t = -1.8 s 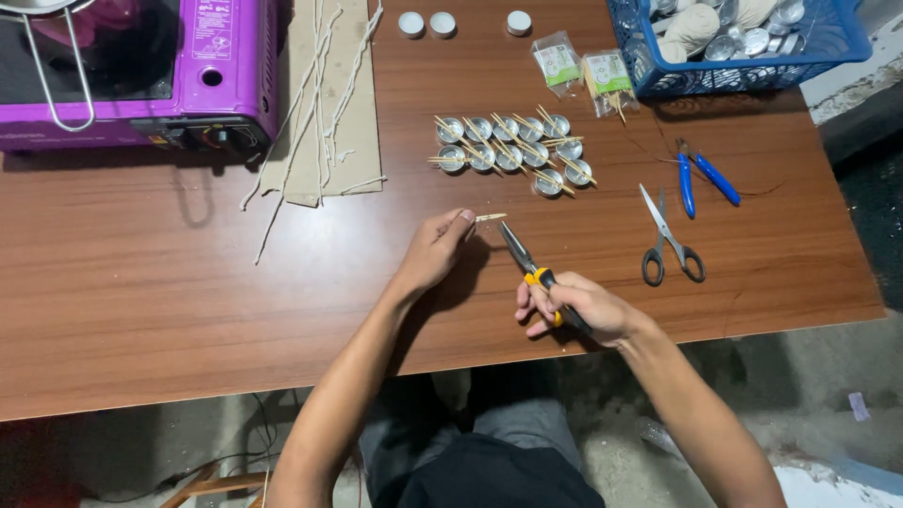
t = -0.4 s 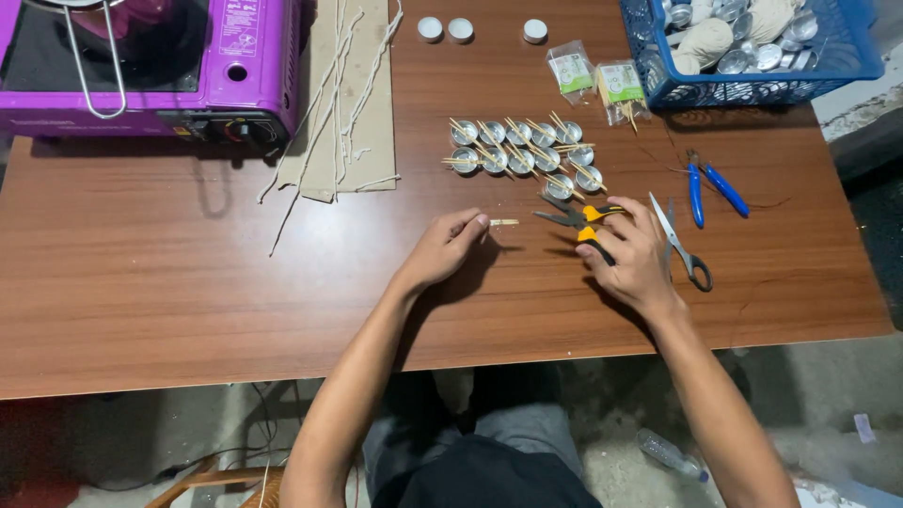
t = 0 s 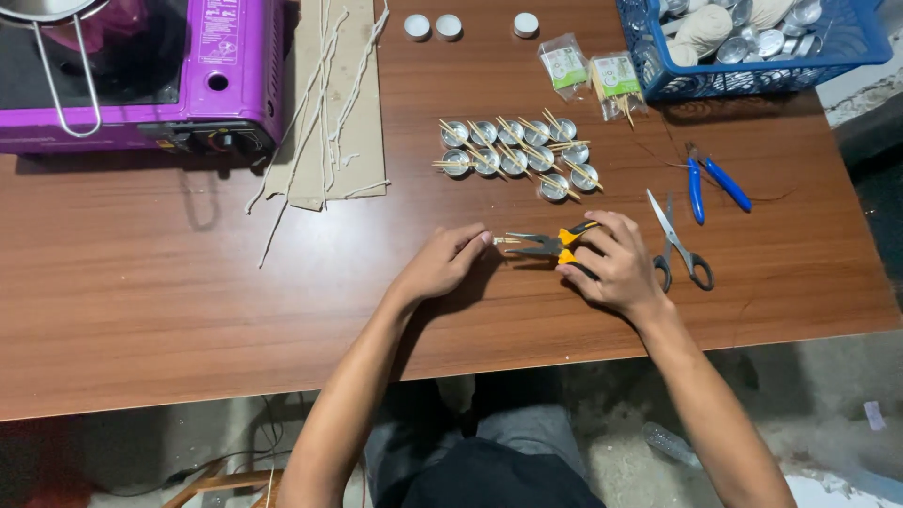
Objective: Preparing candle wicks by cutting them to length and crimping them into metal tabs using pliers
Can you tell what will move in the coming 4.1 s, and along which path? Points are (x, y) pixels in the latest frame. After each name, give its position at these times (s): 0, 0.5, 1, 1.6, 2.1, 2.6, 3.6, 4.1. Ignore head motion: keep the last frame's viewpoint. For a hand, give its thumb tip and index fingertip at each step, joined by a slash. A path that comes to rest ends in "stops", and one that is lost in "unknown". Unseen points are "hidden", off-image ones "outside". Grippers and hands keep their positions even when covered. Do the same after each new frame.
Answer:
right hand: (558, 267)/(580, 263) (557, 268)/(579, 267) (557, 269)/(580, 269) (561, 269)/(588, 270) (565, 258)/(567, 229) (577, 267)/(573, 239) stops

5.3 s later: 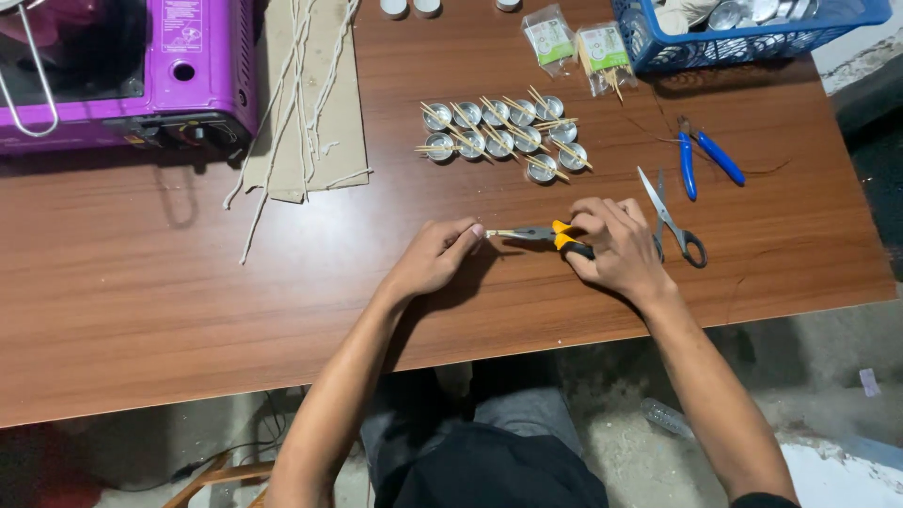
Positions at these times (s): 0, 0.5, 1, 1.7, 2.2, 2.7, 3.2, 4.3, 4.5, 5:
yellow-handled needle-nose pliers: (559, 234) (592, 222) (522, 221) (517, 225) (501, 247) (562, 249) (527, 251) (516, 248) stops
right hand: (571, 242)/(576, 229) (568, 237)/(573, 216) (502, 243)/(505, 224) (501, 250)/(498, 229) (497, 249)/(496, 232) (548, 263)/(536, 248) (527, 289)/(515, 243) (522, 279)/(520, 227) (518, 277)/(519, 231) (520, 272)/(519, 237)

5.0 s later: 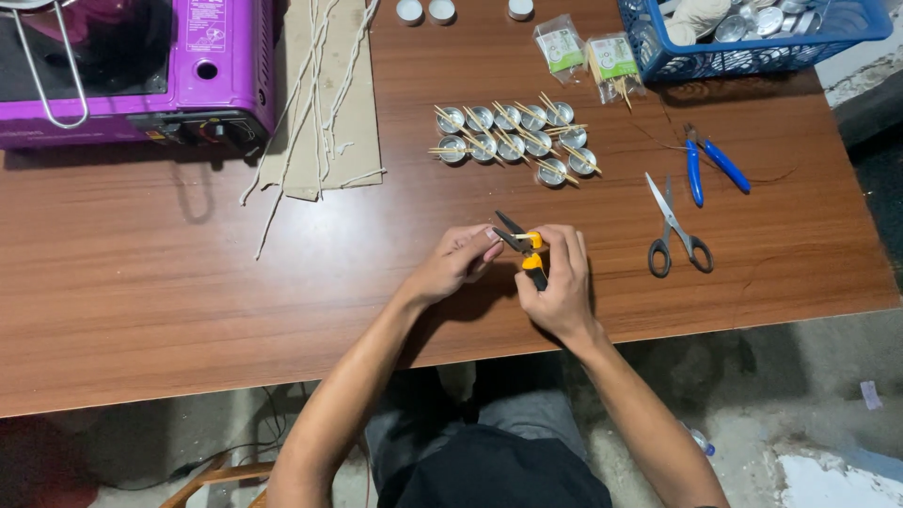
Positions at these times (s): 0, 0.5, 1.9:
right hand: (532, 273)/(532, 238) (532, 269)/(531, 239) (531, 271)/(528, 218)

